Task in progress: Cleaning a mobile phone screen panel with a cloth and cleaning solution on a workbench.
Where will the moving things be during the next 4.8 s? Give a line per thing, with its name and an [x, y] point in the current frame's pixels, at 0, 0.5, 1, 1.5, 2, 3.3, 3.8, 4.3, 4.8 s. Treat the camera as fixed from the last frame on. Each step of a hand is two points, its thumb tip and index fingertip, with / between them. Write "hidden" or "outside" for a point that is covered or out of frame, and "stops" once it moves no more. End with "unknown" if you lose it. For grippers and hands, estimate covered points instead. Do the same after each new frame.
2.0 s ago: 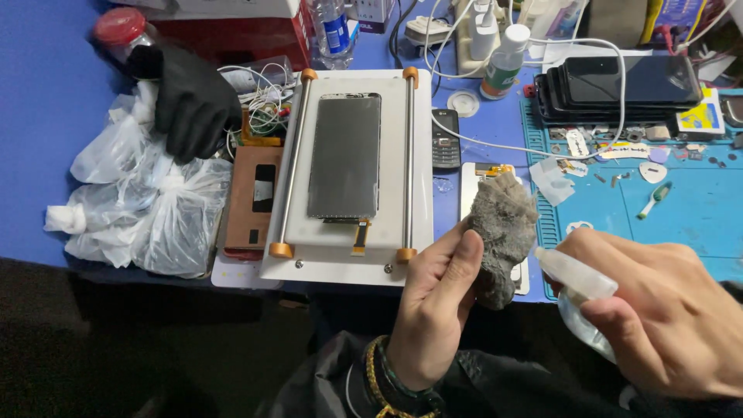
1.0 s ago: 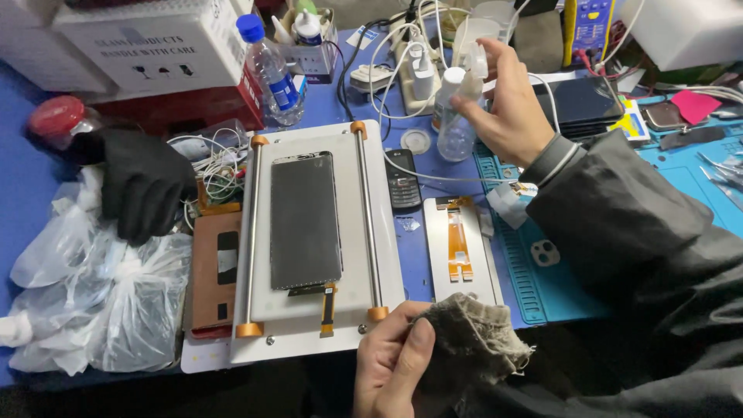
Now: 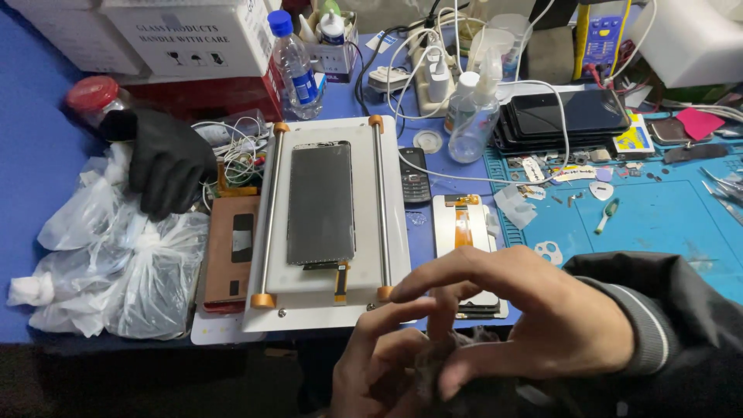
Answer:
gray cleaning cloth: [441, 362] [302, 243] [221, 173] [272, 159] [271, 175] [280, 175] [271, 181] [274, 188] [274, 205]
left hand: [432, 365]/[430, 312] outside [225, 155]/[240, 149] [273, 147]/[280, 138] [275, 159]/[268, 160] [285, 155]/[278, 156] [282, 159]/[273, 164] [283, 167]/[275, 171] [284, 188]/[276, 193]
right hand: [446, 388]/[397, 286] [473, 299]/[458, 238] [446, 283]/[434, 273] [440, 292]/[426, 284] [451, 316]/[450, 328] [407, 274]/[405, 276] [412, 245]/[404, 258] [405, 260]/[398, 266] [400, 262]/[397, 271]

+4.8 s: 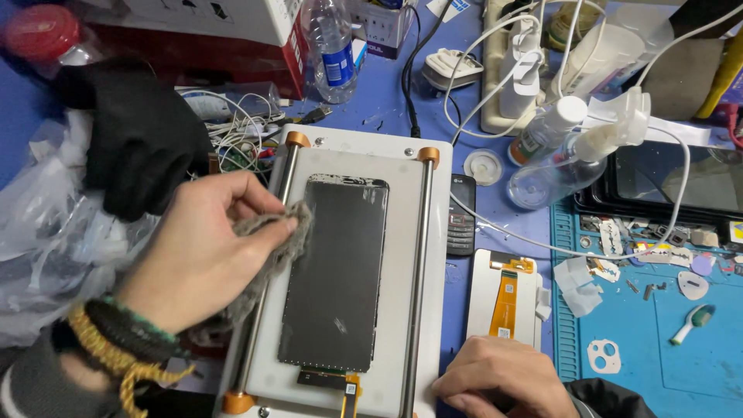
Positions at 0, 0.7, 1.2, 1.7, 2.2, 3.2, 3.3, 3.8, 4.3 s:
gray cleaning cloth: [276, 246] [284, 223] [285, 246] [263, 292] [263, 303] [289, 203] [285, 235] [283, 225] [281, 259]
left hand: [293, 222]/[282, 229] [297, 198]/[289, 203] [294, 220]/[280, 228] [273, 262]/[262, 270] [275, 274]/[261, 284] [285, 184]/[278, 184] [285, 217]/[270, 220] [277, 207]/[267, 211] [282, 238]/[268, 245]
right hand: [445, 391]/[436, 394] [443, 390]/[435, 389] [444, 393]/[437, 395] [453, 378]/[448, 392] [449, 383]/[458, 396] [441, 375]/[432, 371] [442, 375]/[432, 372] stops

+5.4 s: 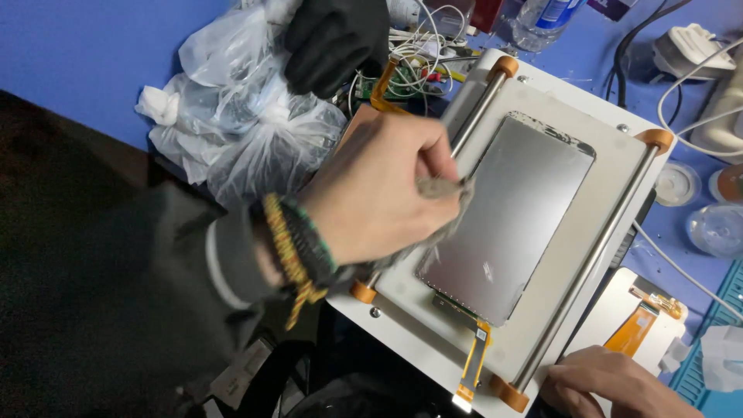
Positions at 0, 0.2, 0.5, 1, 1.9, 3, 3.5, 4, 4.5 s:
gray cleaning cloth: [447, 211] [483, 128] [432, 220] [443, 197] [427, 231] [439, 205] [484, 130] [365, 229] [458, 177]
left hand: [458, 193]/[446, 190] [491, 111]/[476, 108] [451, 194]/[439, 194] [459, 184]/[442, 181] [444, 215]/[428, 210] [454, 198]/[436, 191] [494, 114]/[479, 105] [399, 225]/[387, 216] [456, 172]/[446, 170]
right hand: [557, 387]/[537, 386] [563, 372]/[543, 361] [553, 381]/[553, 392] [560, 383]/[539, 373] [560, 375]/[541, 363] [567, 374]/[546, 357] [564, 383]/[537, 375] [561, 371]/[544, 358] [574, 382]/[550, 362]

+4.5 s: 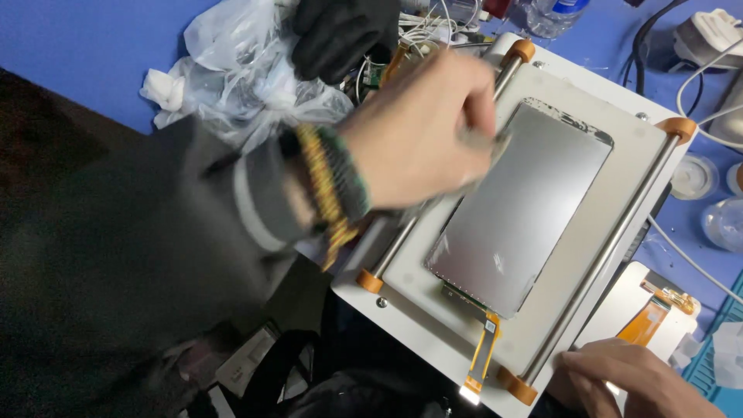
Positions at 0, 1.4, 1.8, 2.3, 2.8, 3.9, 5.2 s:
gray cleaning cloth: [481, 160] [318, 202] [416, 201] [476, 143] [447, 200] hidden [422, 232]
left hand: [478, 155]/[469, 153] [353, 210]/[347, 210] [427, 225]/[401, 219] [489, 142]/[482, 125] [452, 178]/[437, 175] [389, 106]/[401, 98] [431, 215]/[421, 202]
right hand: [585, 376]/[561, 355] [578, 365]/[566, 346] [579, 351]/[572, 348] [573, 355]/[561, 346] [564, 356]/[556, 348] [571, 360]/[558, 358] [570, 365]/[564, 360]

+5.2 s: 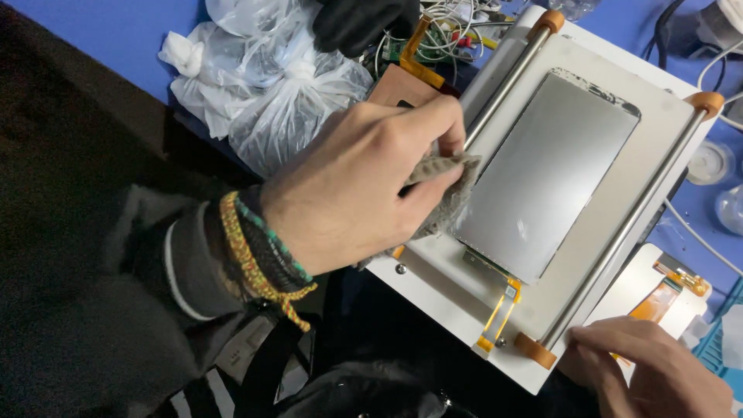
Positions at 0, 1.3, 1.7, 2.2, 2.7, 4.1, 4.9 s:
gray cleaning cloth: [446, 190] [436, 203] [440, 206] [478, 174] [504, 137] [509, 116] [574, 85]
left hand: [455, 175]/[447, 159] [474, 186]/[454, 175] [462, 177]/[452, 169] [487, 140]/[479, 135] [514, 104]/[505, 100] [521, 82]/[517, 81] [589, 89]/[581, 80]
right hand: [584, 336]/[578, 330] [584, 365]/[560, 348] [589, 365]/[565, 342] [589, 369]/[564, 339] [594, 386]/[563, 354] [576, 380]/[550, 349] [551, 385]/[540, 360]

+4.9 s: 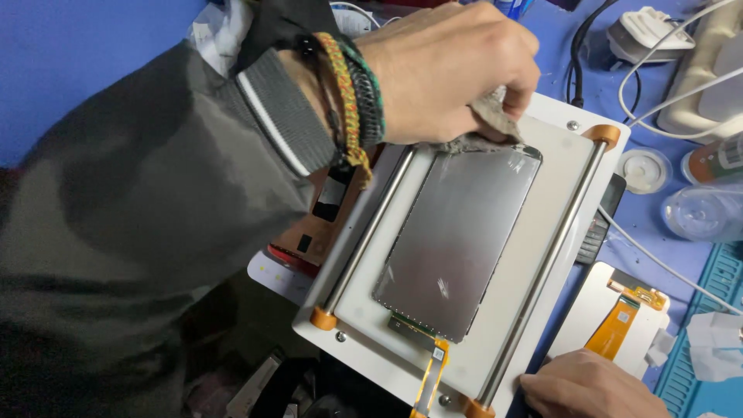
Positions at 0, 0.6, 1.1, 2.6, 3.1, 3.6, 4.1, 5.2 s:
gray cleaning cloth: [488, 125] [468, 117] [457, 112] [493, 126] [516, 134] [552, 144] [481, 174] outside
left hand: [502, 127]/[492, 121] [492, 119]/[480, 110] [486, 124]/[474, 113] [514, 121]/[505, 123] [522, 117]/[531, 132] [535, 118]/[546, 135] [597, 168]/[606, 157] outside
right hand: [535, 408]/[523, 382] [530, 410]/[519, 383] [528, 412]/[516, 390] [530, 417]/[519, 393] [529, 413]/[519, 388] [535, 412]/[523, 390] [551, 374]/[547, 368] outside

